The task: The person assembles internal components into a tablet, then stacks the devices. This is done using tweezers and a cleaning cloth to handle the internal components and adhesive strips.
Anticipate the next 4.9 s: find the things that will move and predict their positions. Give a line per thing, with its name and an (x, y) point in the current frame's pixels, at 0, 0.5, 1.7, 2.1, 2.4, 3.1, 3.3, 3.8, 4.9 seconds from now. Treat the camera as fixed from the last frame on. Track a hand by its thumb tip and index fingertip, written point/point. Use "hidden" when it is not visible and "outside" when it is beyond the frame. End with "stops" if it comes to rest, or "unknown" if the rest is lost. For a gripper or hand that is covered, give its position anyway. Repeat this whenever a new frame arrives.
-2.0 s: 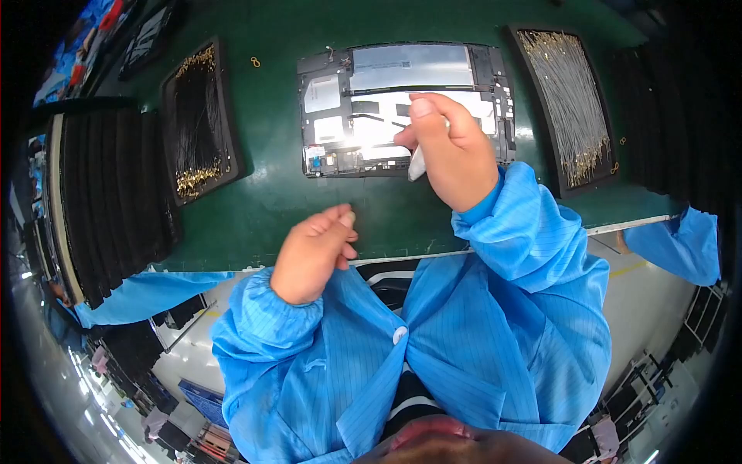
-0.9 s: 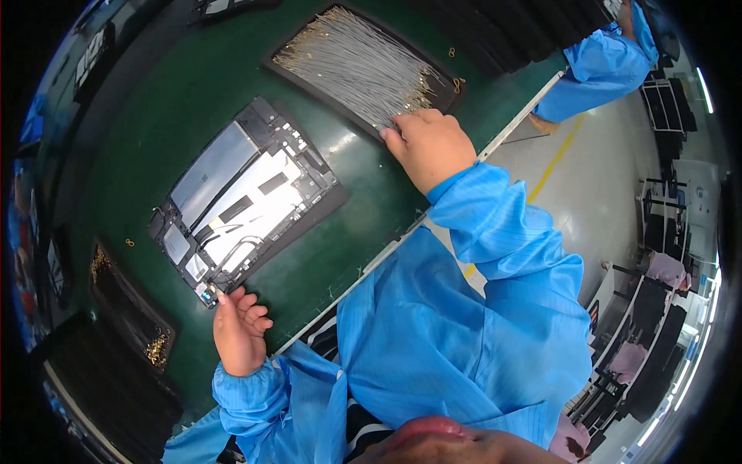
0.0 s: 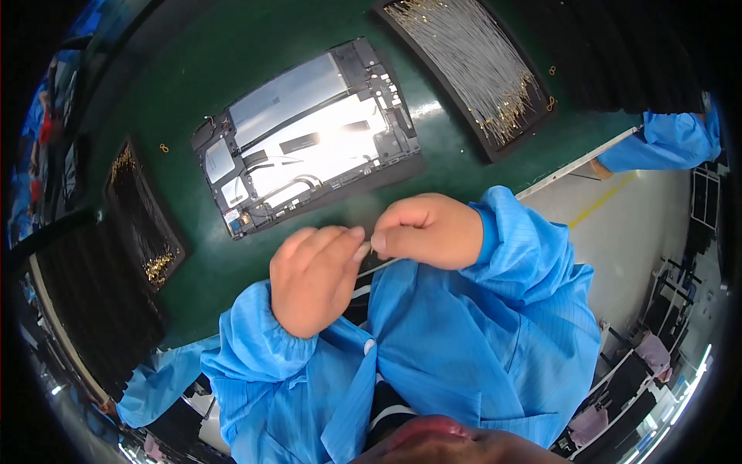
open tablet chassis on foam pad: (306, 139) (306, 139) (308, 139) (250, 118) (204, 92) (98, 119) stops
open tablet chassis on foam pad: outside outside outside outside outside outside outside (274, 32) (288, 162)
white-wrapped tweezers: hidden (384, 159) (459, 199) (336, 195) hidden hidden hidden hidden hidden
thin grey cable with gold ends: (370, 248) (349, 178) hidden hidden hidden hidden hidden hidden hidden
left hand: (357, 255)/(361, 236) (343, 190)/(343, 178) (229, 219)/(231, 217) (220, 180)/(254, 171) (177, 132)/(183, 123) (197, 2)/(209, 11) outside (243, 129)/(233, 124) (143, 210)/(142, 214)
right hand: (377, 248)/(379, 251) (408, 135)/(397, 110) (418, 137)/(421, 144) (292, 128)/(292, 155) (240, 130)/(255, 135) (403, 198)/(402, 182) (402, 200)/(403, 182) (399, 186)/(398, 170) (347, 264)/(339, 249)

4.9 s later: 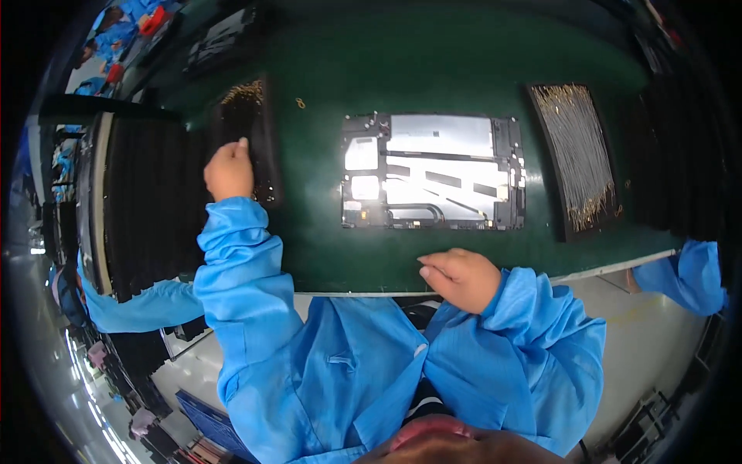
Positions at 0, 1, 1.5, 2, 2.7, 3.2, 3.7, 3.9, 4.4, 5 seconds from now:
white-wrapped tweezers: hidden hidden (444, 222) (421, 215) (425, 209) (427, 204) (419, 182) (416, 185) hidden hidden
thin black cable with gold ends: hidden (398, 257) (320, 221) (321, 221) (322, 221) (339, 219) (378, 255) (378, 247) (372, 243) hidden
left hand: (243, 141)/(237, 144) (382, 260)/(386, 243) (387, 229)/(390, 218) (390, 229)/(392, 217) (383, 232)/(388, 219) (320, 207)/(324, 204) (387, 260)/(393, 259) (389, 260)/(395, 258) (373, 253)/(381, 249) (355, 225)/(382, 229)
right hand: (427, 276)/(422, 262) (412, 258)/(402, 262) (443, 181)/(447, 163) (438, 203)/(438, 179) (384, 232)/(388, 216) (443, 168)/(437, 158) (400, 182)/(398, 160) (400, 187)/(398, 167) (388, 206)/(394, 200) (567, 160)/(570, 155)

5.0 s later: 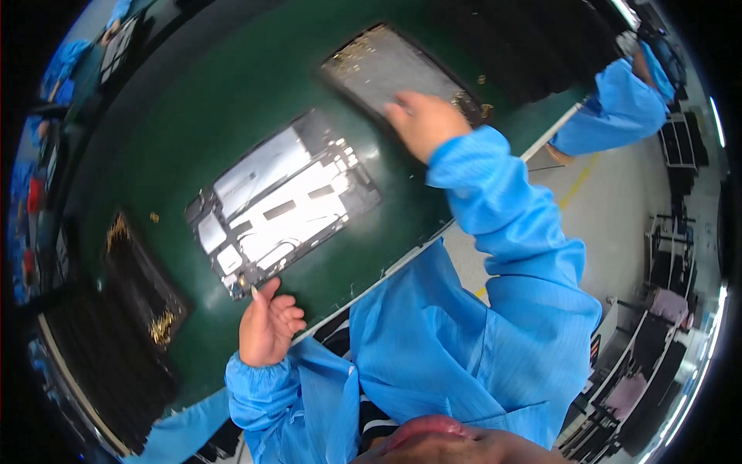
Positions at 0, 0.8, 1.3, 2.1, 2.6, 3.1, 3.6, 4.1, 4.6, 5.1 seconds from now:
open tablet chassis on foam pad: (282, 204) (282, 204) (282, 204) (282, 204) (282, 204) (282, 204) (282, 204) (289, 214) (137, 119) (137, 119)
white-wrapped tweezers: hidden hidden hidden (348, 214) (342, 217) (341, 217) (339, 218) (401, 221) (278, 65) (281, 34)
thin grey cable with gold ends: hidden (448, 123) (283, 291) (268, 271) (266, 271) (265, 272) hidden hidden hidden hidden
left hand: (252, 295)/(277, 282) (302, 298)/(297, 281) (348, 308)/(345, 284) (323, 244)/(321, 235) (323, 245)/(319, 235) (323, 244)/(320, 234) (281, 251)/(274, 238) (187, 273)/(200, 263) (201, 246)/(207, 248) (219, 244)/(214, 245)
right hand: (389, 107)/(395, 99) (461, 135)/(465, 143) (352, 299)/(361, 299) (358, 196)/(348, 176) (352, 203)/(345, 183) (351, 200)/(343, 182) (333, 190)/(329, 180) (346, 192)/(357, 207) (256, 26)/(267, 41) (269, 7)/(271, 20)

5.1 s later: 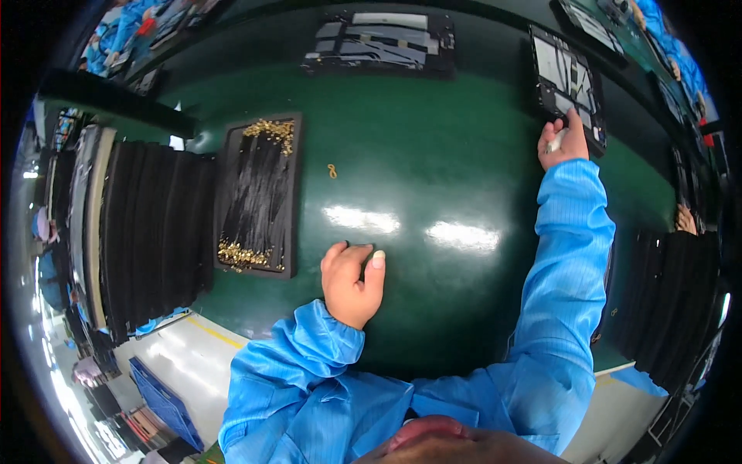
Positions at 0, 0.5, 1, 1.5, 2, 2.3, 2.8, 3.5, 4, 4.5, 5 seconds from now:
open tablet chassis on foam pad: (566, 87) (452, 233) (443, 295) (445, 281) stops
white-wrapped tweezers: (556, 140) (416, 344) hidden hidden hidden hidden (427, 385) (429, 337) (425, 335) (421, 332) hidden
thin black cable with gold ends: hidden hidden hidden hidden hidden (324, 300) (399, 353) (331, 325) (330, 320) (371, 321) hidden
left hand: (376, 257)/(368, 249) (396, 270)/(391, 243) (385, 219)/(364, 193) (283, 176)/(274, 175) (271, 212)/(266, 205) (320, 315)/(317, 303) (390, 353)/(397, 348) (391, 332)/(396, 323) (379, 338)/(376, 329) (363, 351)/(363, 332) (372, 332)/(379, 326)
right hand: (570, 109)/(561, 120) (431, 293)/(397, 309) (392, 368)/(391, 349) (397, 351)/(394, 336) (398, 334)/(391, 325) (435, 332)/(417, 304) (412, 354)/(398, 351) (447, 331)/(447, 313) (397, 338)/(402, 324) (440, 319)/(440, 287) (387, 306)/(389, 296)

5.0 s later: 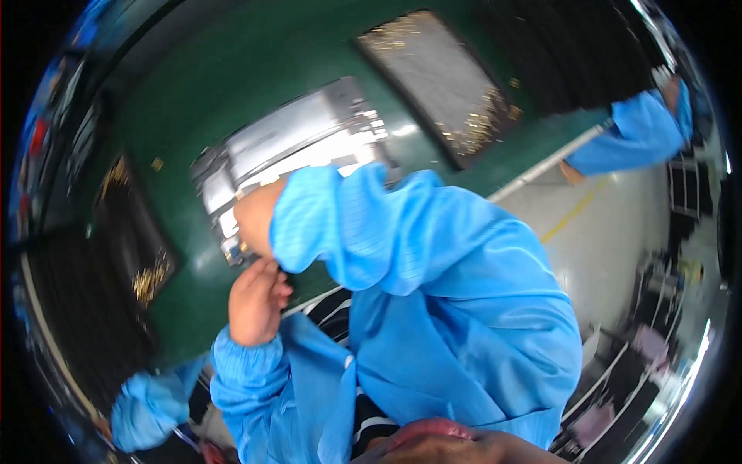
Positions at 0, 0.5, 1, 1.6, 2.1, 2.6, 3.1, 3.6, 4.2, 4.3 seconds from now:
open tablet chassis on foam pad: (292, 166) (292, 166) (292, 166) (292, 166) (292, 166) (292, 166) (283, 175) (78, 150) stops
white-wrapped tweezers: hidden hidden hidden (394, 232) (370, 190) (317, 196) (439, 211) (285, 53) (315, 144) (313, 143)
thin grey cable with gold ends: hidden (470, 117) (489, 115) (265, 246) (263, 237) (262, 234) (277, 249) hidden hidden hidden
left hand: (269, 265)/(279, 257) (247, 257)/(270, 257) (299, 275)/(288, 253) (332, 230)/(331, 212) (327, 229)/(330, 210) (321, 233)/(326, 214) (224, 229)/(208, 227) (80, 350)/(80, 335) (83, 398)/(97, 400) (70, 388)/(88, 390)
right hand: (256, 231)/(260, 223) (475, 121)/(482, 121) (507, 144)/(511, 138) (362, 182)/(356, 186) (389, 166)/(376, 150) (331, 201)/(327, 186) (394, 164)/(399, 171) (249, 20)/(264, 31) (274, 109)/(281, 103) (274, 107)/(280, 103)

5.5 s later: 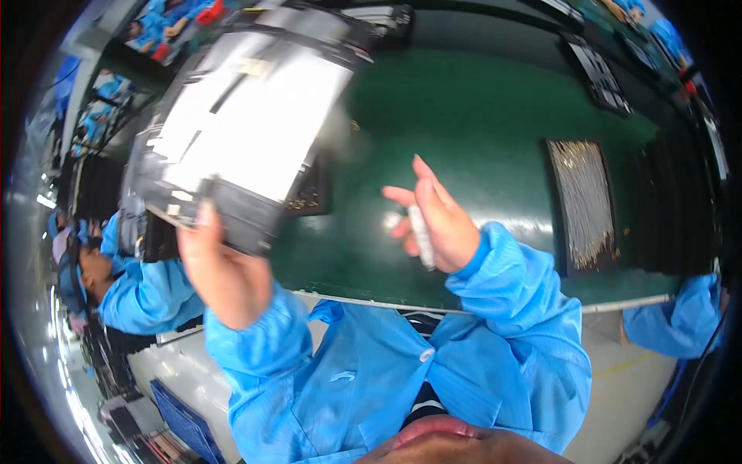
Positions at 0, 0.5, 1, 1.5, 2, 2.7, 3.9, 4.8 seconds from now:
open tablet chassis on foam pad: (246, 128) (467, 233) (455, 196) stops
white-wrapped tweezers: (421, 235) (479, 248) (528, 258) hidden hidden (456, 298) (439, 224) (444, 224)
thin black cable with gold ends: hidden hidden hidden hidden (308, 179) (428, 260) hidden (395, 252)
left hand: (207, 205)/(199, 177) (414, 319)/(413, 313) (314, 155)/(298, 149) (273, 153)/(266, 155) (305, 195)/(300, 189) (421, 274)/(423, 257) unknown
right hand: (423, 174)/(411, 169) (506, 221)/(494, 187) (521, 213)/(526, 193) (460, 269)/(462, 257) (459, 244)/(453, 237) (438, 256)/(425, 262) (447, 210)/(452, 205) (444, 189)/(445, 174)

